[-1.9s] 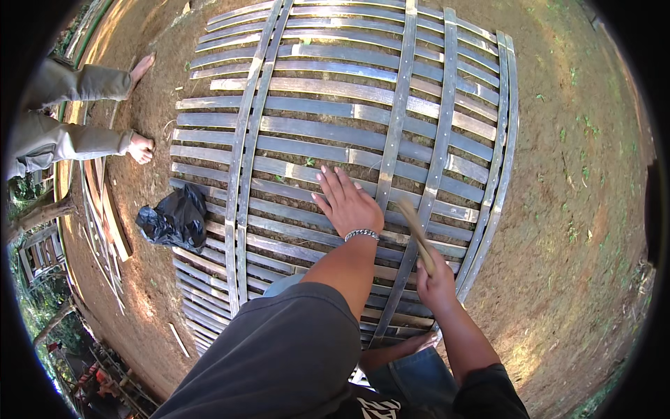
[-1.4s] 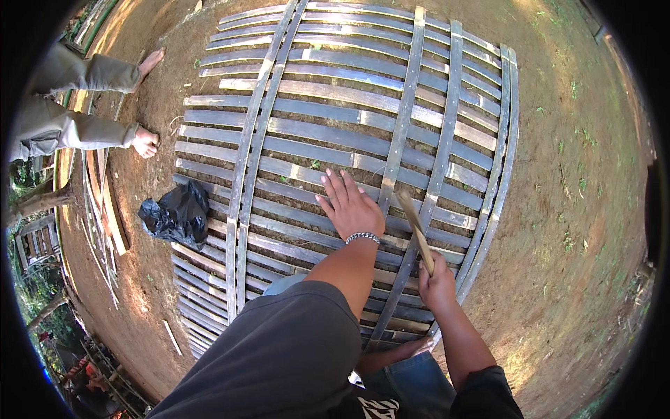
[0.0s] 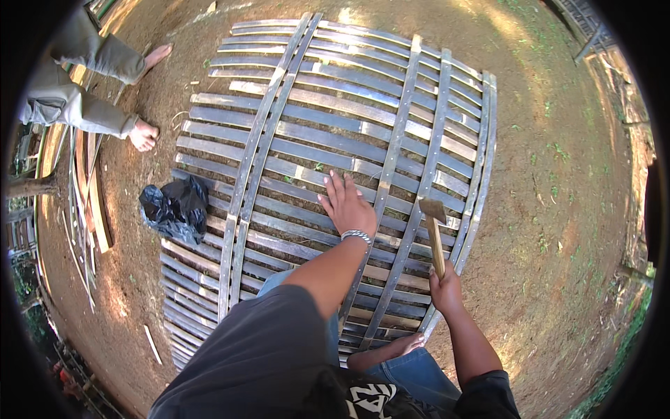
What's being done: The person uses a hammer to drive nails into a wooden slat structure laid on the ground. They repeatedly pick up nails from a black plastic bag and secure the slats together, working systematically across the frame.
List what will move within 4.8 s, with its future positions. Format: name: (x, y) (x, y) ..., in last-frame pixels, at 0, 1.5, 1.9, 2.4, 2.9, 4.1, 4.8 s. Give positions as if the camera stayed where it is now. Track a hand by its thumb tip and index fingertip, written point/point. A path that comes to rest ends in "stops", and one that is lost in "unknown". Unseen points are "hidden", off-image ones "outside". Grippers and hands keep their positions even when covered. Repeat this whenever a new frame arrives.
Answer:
hatchet-style hammer with wooden handle: (434, 233) (427, 261) (425, 259) (422, 254) (426, 259) (403, 265) (392, 253)
left hand: (360, 190)/(346, 172) (180, 209)/(177, 213) (181, 205)/(176, 206) (182, 207)/(174, 201) (223, 235)/(221, 223) (374, 222)/(371, 219) (372, 223)/(370, 222)
right hand: (433, 270)/(438, 263) (411, 296)/(415, 291) (409, 296)/(413, 291) (407, 293)/(411, 288) (408, 295)/(413, 290) (394, 299)/(402, 288) (396, 288)/(403, 275)

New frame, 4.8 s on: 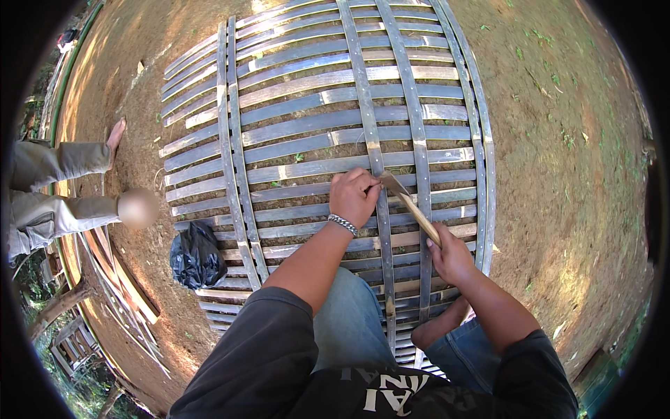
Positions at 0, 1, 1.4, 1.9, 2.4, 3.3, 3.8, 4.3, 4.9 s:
hatchet-style hammer with wooden handle: (412, 207) (420, 207) (426, 206) (421, 205) (436, 198) (423, 200) (422, 206) (445, 198) (455, 209)
left hand: (378, 186)/(375, 186) (379, 186)/(375, 187) (379, 187)/(375, 187) (381, 185)/(377, 185) (350, 171)/(323, 160) (356, 184)/(329, 173) stops
right hand: (431, 243)/(433, 225) (436, 240)/(435, 224) (436, 240)/(435, 223) (436, 240)/(436, 225) (442, 240)/(446, 223) (441, 231)/(439, 216) (444, 226)/(441, 213) (446, 224)/(444, 209) (449, 222)/(446, 209)

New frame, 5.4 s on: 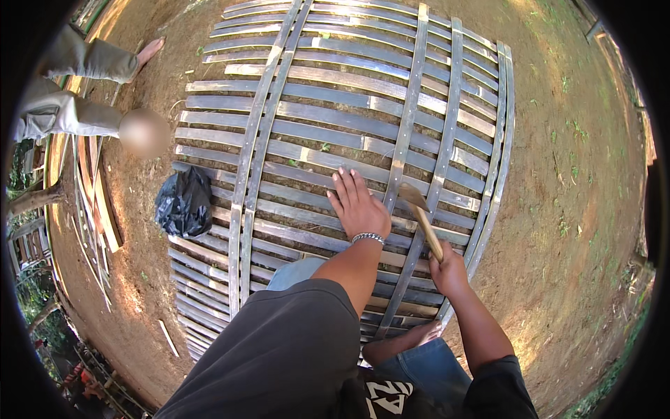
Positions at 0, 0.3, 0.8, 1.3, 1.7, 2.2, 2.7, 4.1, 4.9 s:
hatchet-style hammer with wooden handle: (423, 220) (451, 234) (448, 222) (441, 224) (431, 217) (436, 223) (435, 220) (434, 227) (397, 252)
small metal nail: hidden hidden hidden hidden hidden hidden (366, 214) (379, 221) (378, 221)
left hand: (370, 196)/(350, 171) (334, 210)/(330, 196) (187, 206)/(185, 202) (189, 203)/(183, 202) (186, 203)/(175, 202) (178, 244)/(171, 236) (364, 217)/(361, 212) (375, 221)/(375, 219) (371, 221)/(377, 219)
right hand: (433, 258)/(434, 247) (442, 269)/(446, 261) (420, 258)/(424, 253) (415, 257)/(421, 252) (411, 256)/(417, 251) (413, 258)/(418, 253) (411, 258)/(416, 252) (412, 265)/(416, 257) (419, 285)/(421, 271)

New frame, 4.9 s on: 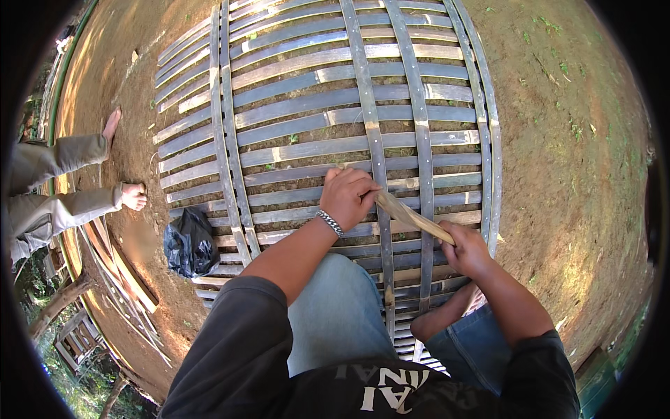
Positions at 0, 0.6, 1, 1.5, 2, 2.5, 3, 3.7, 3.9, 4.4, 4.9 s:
hatchet-style hammer with wooden handle: (410, 216) (425, 207) (426, 207) (412, 239) (403, 232) (433, 215) (441, 194) (459, 180) (467, 184) (456, 203) (446, 199)
left hand: (371, 193)/(376, 190) (376, 193)/(376, 188) (355, 204)/(328, 201) (352, 214)/(324, 212) (349, 216)/(324, 210) (351, 211)/(326, 209) (328, 193)/(325, 188) (208, 246)/(198, 243) (208, 240)/(204, 242) (212, 235)/(210, 242) (206, 236)/(204, 243)
right hand: (446, 243)/(441, 227) (452, 239)/(448, 225) (452, 237)/(448, 221) (449, 239)/(441, 222) (449, 239)/(440, 222) (467, 242)/(461, 227) (457, 238)/(457, 224) (478, 233)/(479, 217) (482, 239)/(485, 224) (471, 253)/(476, 236) (465, 253)/(469, 235)

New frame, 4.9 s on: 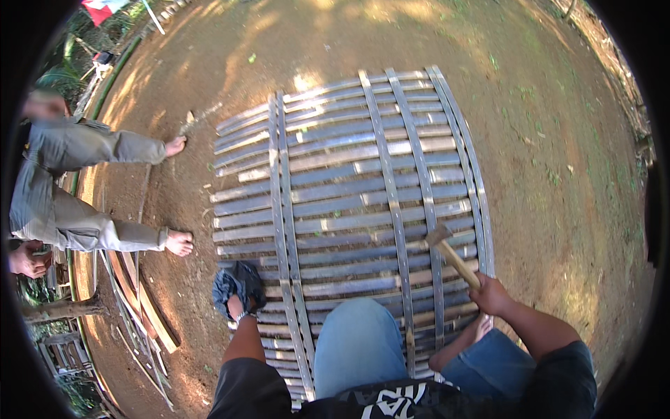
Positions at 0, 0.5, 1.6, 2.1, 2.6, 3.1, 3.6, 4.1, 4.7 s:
hatchet-style hammer with wooden handle: (452, 257) (457, 260) (441, 274) (425, 278) (426, 276) (428, 273) (433, 286) (467, 255) (456, 253)
left hand: (246, 292)/(242, 298) (276, 305)/(273, 301) (397, 256)/(397, 255) (398, 256)/(399, 254) (398, 257)/(399, 255) (398, 257)/(398, 256) (398, 258)/(398, 255) (379, 239)/(369, 227) (374, 233)/(353, 223)
right hand: (471, 295)/(473, 282) (464, 300)/(467, 290) (448, 311)/(450, 301) (450, 299)/(447, 285) (455, 294)/(451, 282) (455, 295)/(450, 281) (455, 293)/(451, 282) (482, 283)/(481, 275) (463, 278)/(465, 273)

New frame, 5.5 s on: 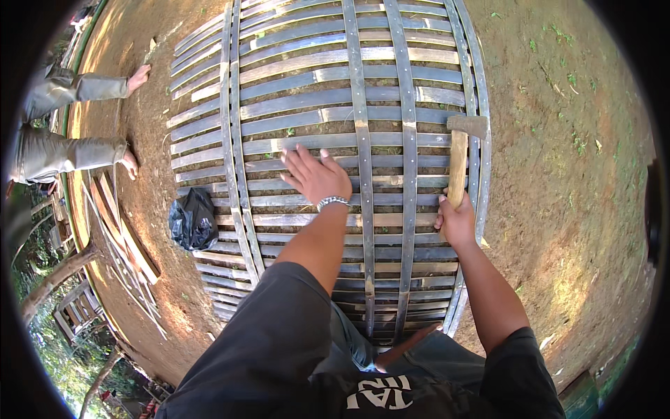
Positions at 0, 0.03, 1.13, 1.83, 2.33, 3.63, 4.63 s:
hatchet-style hammer with wooden handle: (459, 157) (456, 156) (391, 214) (390, 220) (395, 240) (391, 205) (537, 273)
left hand: (322, 155)/(299, 147) (320, 158)/(295, 153) (325, 191)/(304, 193) (326, 190)/(304, 193) (325, 191)/(302, 194) (326, 192)/(304, 195) (330, 191)/(309, 192)
right hand: (440, 196)/(444, 192) (439, 196)/(443, 191) (436, 233)/(428, 218) (436, 232)/(430, 219) (430, 229)/(424, 218) (440, 221)/(434, 211) (525, 313)/(528, 306)

